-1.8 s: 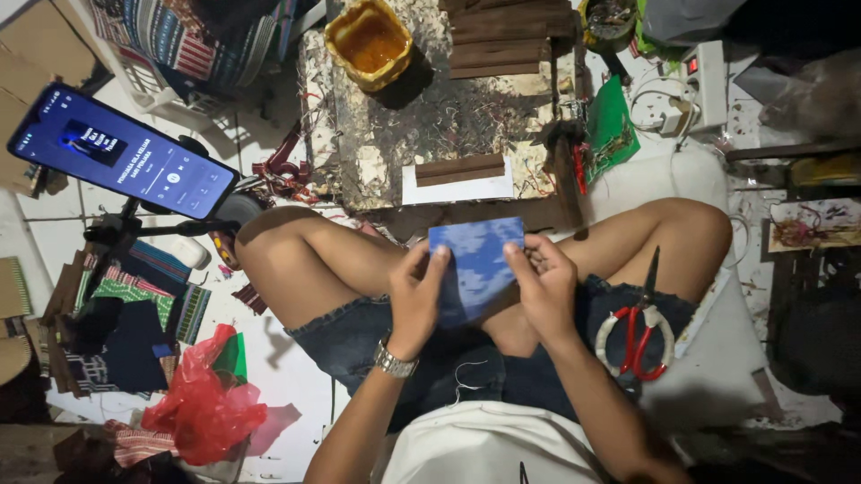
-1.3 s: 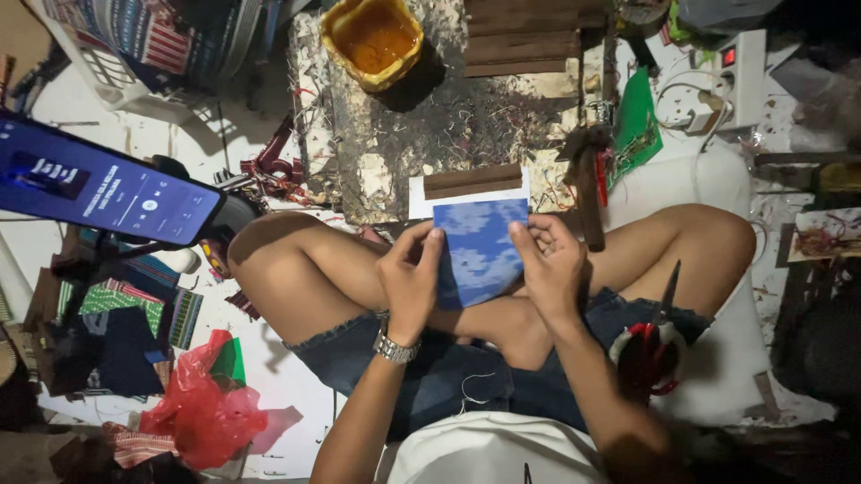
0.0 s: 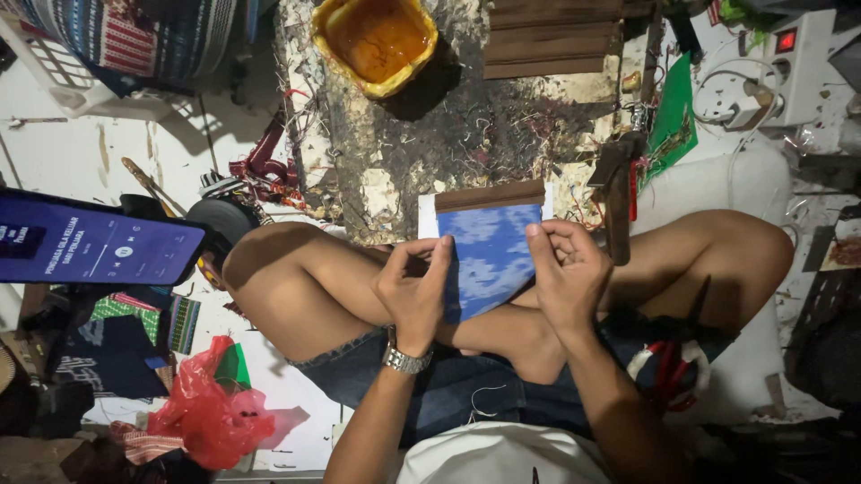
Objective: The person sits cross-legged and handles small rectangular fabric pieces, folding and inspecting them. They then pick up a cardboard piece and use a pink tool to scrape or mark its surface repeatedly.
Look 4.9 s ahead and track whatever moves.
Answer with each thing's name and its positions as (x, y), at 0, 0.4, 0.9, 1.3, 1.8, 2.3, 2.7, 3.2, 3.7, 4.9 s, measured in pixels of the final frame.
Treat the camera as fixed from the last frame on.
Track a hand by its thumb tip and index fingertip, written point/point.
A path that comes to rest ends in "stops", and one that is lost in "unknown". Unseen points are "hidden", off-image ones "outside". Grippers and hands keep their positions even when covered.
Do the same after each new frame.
blue patterned fabric piece: (488, 255) (489, 254) (488, 255) (486, 254) (485, 253) (488, 246) (483, 232) (494, 264) (480, 284) (482, 292)
hammer: (615, 195) (615, 195) (615, 195) (615, 195) (615, 195) (615, 195) (615, 195) (615, 195) (613, 177) (580, 218)
left hand: (446, 235)/(439, 239) (447, 236)/(438, 241) (446, 236)/(438, 242) (448, 233)/(439, 241) (447, 231)/(436, 239) (465, 268)/(464, 257) (513, 276)/(515, 232) (472, 272)/(460, 229) (389, 287)/(399, 280) (464, 283)/(465, 273)
right hand: (533, 227)/(537, 228) (536, 224)/(536, 226) (536, 223)/(535, 225) (536, 222)/(537, 227) (538, 219)/(541, 227) (534, 222)/(543, 227) (521, 235)/(512, 220) (544, 252)/(545, 215) (599, 215)/(622, 195) (558, 266)/(572, 263)

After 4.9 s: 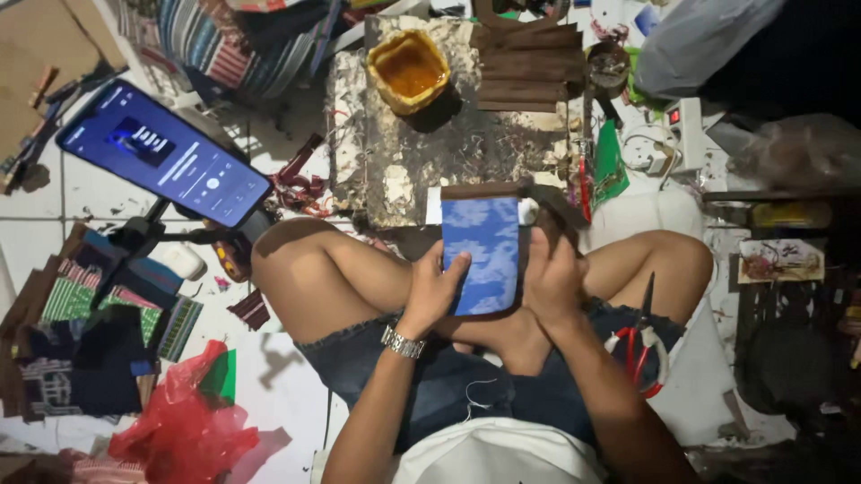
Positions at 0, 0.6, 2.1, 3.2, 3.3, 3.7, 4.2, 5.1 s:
blue patterned fabric piece: (482, 253) (479, 254) (470, 262) (481, 257) (481, 257) (487, 255) (478, 259) (466, 260)
brown edging strip: (480, 191) (475, 190) (484, 193) (479, 192) (479, 191) (480, 193) (458, 194) hidden
hammer: (552, 212) (534, 211) (469, 212) (549, 209) (559, 207) (533, 159) (545, 167) (545, 167)
left hand: (465, 254)/(465, 249) (463, 256)/(463, 264) (460, 256)/(458, 272) (481, 257)/(469, 273) (477, 257)/(467, 273) (483, 259)/(475, 270) (468, 246)/(466, 261) (466, 249)/(463, 263)
right hand: (539, 235)/(549, 237) (522, 222)/(529, 212) (467, 229)/(479, 222) (546, 224)/(556, 216) (560, 228)/(568, 221) (541, 184)/(555, 159) (475, 212)/(468, 191) (449, 215)/(451, 203)

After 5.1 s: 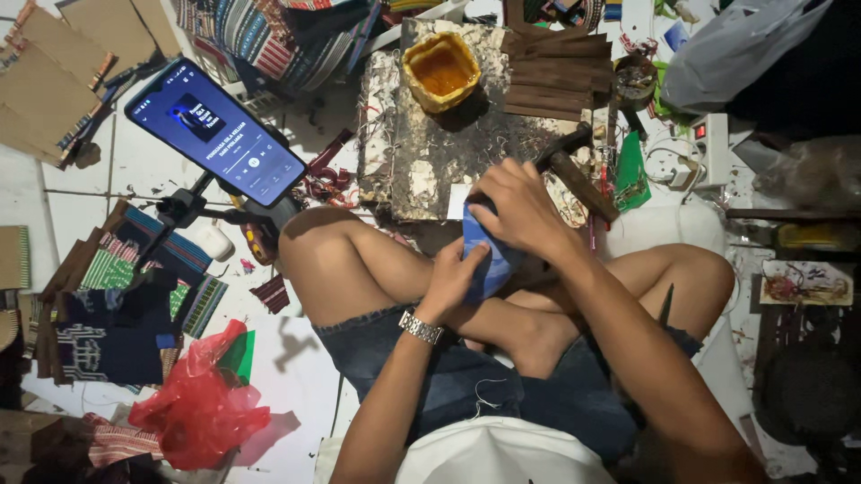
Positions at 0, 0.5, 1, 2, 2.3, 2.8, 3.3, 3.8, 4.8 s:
blue patterned fabric piece: (487, 253) (506, 260) (573, 314) (557, 319) (555, 323) (550, 323) (548, 323) (540, 315) outside
brown edging strip: hidden hidden (591, 286) (565, 282) (559, 290) (554, 291) (551, 289) (534, 282) outside
left hand: (488, 243)/(483, 257) (504, 274)/(512, 248) (540, 303)/(541, 295) (551, 302)/(540, 316) (562, 302)/(546, 327) (554, 300)/(538, 328) (551, 298)/(536, 331) (533, 290)/(518, 319) outside
right hand: (474, 209)/(476, 197) (532, 242)/(530, 241) (572, 303)/(581, 266) (595, 298)/(621, 256) (587, 306)/(614, 260) (580, 304)/(607, 258) (577, 303)/(606, 258) (590, 299)/(598, 254) (413, 353)/(403, 342)

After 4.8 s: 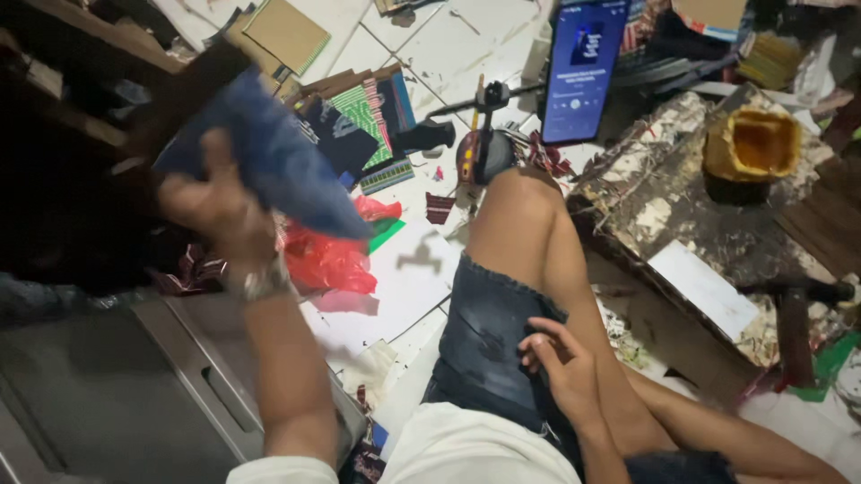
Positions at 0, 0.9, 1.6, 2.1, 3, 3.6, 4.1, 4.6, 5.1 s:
blue patterned fabric piece: (262, 155) (351, 126) (343, 142) stops
brown edging strip: (182, 101) (309, 101) (330, 96) stops
red and blue cardboard-backed fabric piece: (709, 16) (709, 16) (709, 16) (709, 16) (709, 16) (709, 16) outside outside (789, 200)
left hand: (219, 139)/(201, 145) (377, 140)/(350, 112) (461, 213)/(451, 221) (579, 246)/(579, 200) (613, 229)/(611, 207) (609, 223)/(606, 206) (607, 222)/(603, 204) (606, 223)/(603, 205) (620, 231)/(620, 219)
right hand: (537, 339)/(531, 324) (536, 318)/(532, 317) (539, 321)/(530, 317) (551, 325)/(542, 318) (549, 316)/(542, 313) (707, 152)/(706, 140) outside outside outside

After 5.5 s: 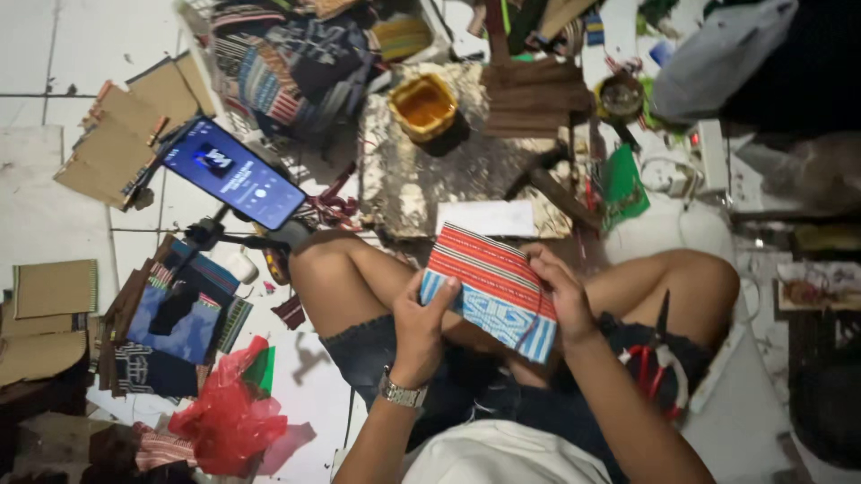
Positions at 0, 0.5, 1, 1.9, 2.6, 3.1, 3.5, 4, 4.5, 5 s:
hammer: (552, 186) (552, 186) (552, 186) (552, 186) (552, 186) (552, 186) (552, 186) (552, 186) (553, 180) (545, 141)
red and blue cardboard-backed fabric piece: (492, 290) (462, 289) (437, 290) (487, 317) (441, 314) (447, 312) (449, 313) (450, 313) (452, 314) (462, 293)
red-handled glue brush: (589, 186) (589, 186) (589, 186) (589, 186) (589, 186) (596, 183) (608, 175) (652, 147) (564, 178) (584, 138)
left hand: (459, 274)/(453, 280) (459, 300)/(447, 310) (436, 303)/(423, 309) (471, 301)/(463, 265) (423, 277)/(428, 286) (429, 277)/(433, 281) (428, 278)/(433, 278) (432, 276)/(437, 279) (433, 276)/(438, 280) (437, 265)/(443, 272)
right hand: (534, 263)/(513, 257) (507, 322)/(498, 317) (539, 309)/(548, 266) (513, 317)/(505, 326) (613, 208)/(616, 204) (593, 201)/(600, 195) (614, 191)/(608, 190) (640, 173)/(640, 166) (555, 202)/(577, 188) (575, 160)/(581, 157)

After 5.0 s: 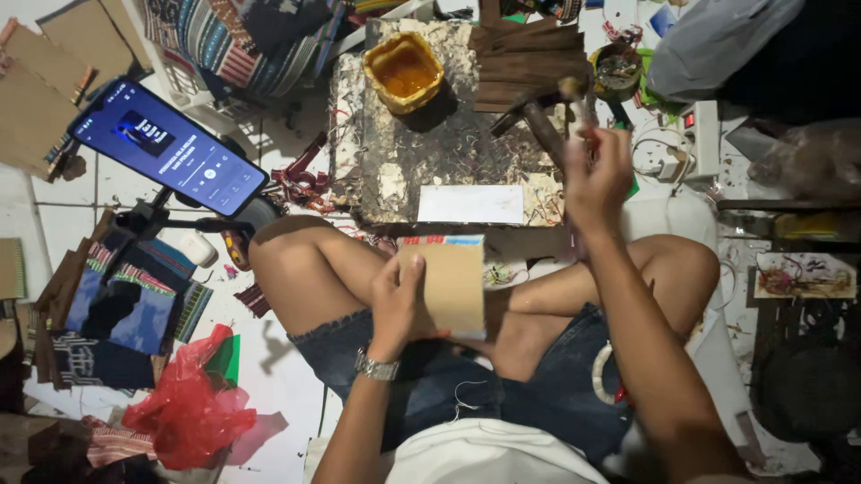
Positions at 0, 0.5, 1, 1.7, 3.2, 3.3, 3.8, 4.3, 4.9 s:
hammer: (541, 124) (505, 138) stops
red and blue cardboard-backed fabric piece: (445, 286) (476, 253) (467, 248) (468, 245) (474, 246) stops
red-handled glue brush: (583, 121) (532, 225) (485, 212) (413, 75) (453, 107) (457, 109) (476, 93) (486, 101) (552, 151)
yellow glue container: (404, 71) (404, 71) (404, 71) (404, 71) (425, 95) (427, 95) (424, 104) (425, 113) (425, 113)
left hand: (419, 257)/(425, 264) (443, 230)/(450, 248) (460, 232)/(468, 249) (450, 228)/(453, 254) (455, 231)/(463, 250) (455, 230)/(463, 249) (453, 228)/(463, 247) (455, 230)/(461, 252) (454, 235)/(459, 256)
right hand: (572, 146)/(578, 142) (521, 241)/(519, 228) (487, 229)/(484, 202) (438, 109)/(428, 86) (444, 112)/(462, 87) (446, 115)/(474, 88) (446, 118)/(489, 90) (514, 136)/(509, 122) (574, 188)/(555, 168)

